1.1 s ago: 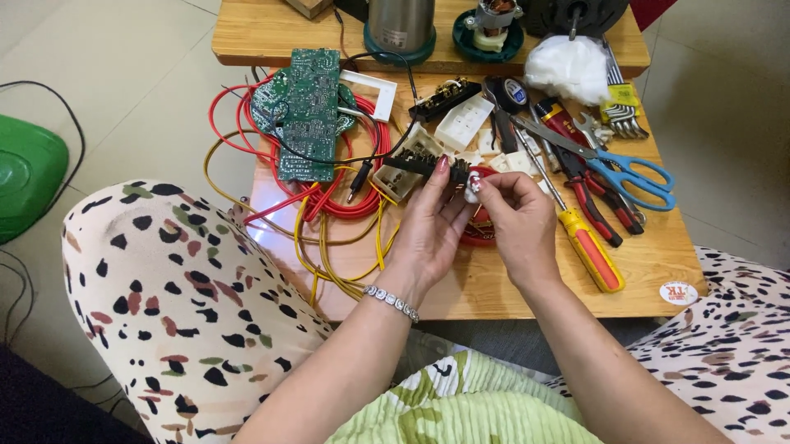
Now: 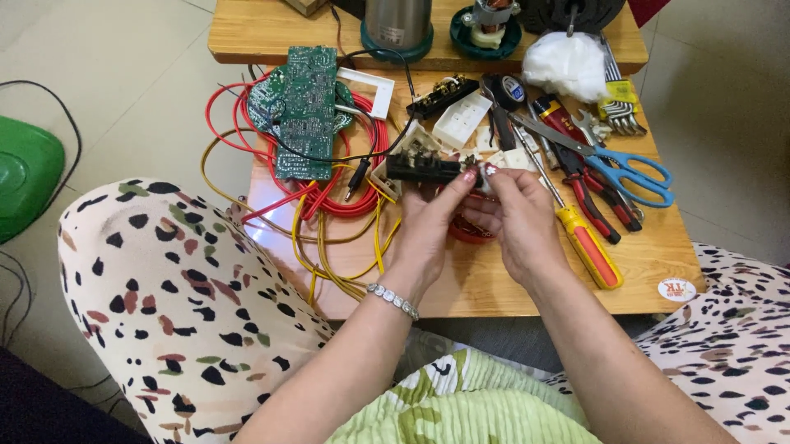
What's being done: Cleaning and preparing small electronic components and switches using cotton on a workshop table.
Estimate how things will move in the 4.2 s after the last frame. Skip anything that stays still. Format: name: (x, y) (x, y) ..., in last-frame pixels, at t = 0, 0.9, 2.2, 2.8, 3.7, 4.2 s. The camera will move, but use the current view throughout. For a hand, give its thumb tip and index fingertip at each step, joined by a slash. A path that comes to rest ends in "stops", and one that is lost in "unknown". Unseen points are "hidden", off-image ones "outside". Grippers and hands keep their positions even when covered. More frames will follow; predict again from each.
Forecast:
black switch block with metal contacts: (428, 169) (489, 211) (463, 202) (472, 213) stops
small white cotton piece: (485, 176) (510, 159) (486, 180) (501, 176) (490, 175) (491, 179)
left hand: (476, 180)/(434, 168) (492, 180)/(475, 165) (460, 173)/(452, 165) (474, 181)/(468, 172) (475, 179)/(465, 171) (480, 185)/(468, 173)
right hand: (491, 172)/(492, 174) (512, 153)/(517, 160) (495, 178)/(494, 173) (508, 176)/(510, 175) (498, 173)/(503, 173) (499, 177)/(504, 176)

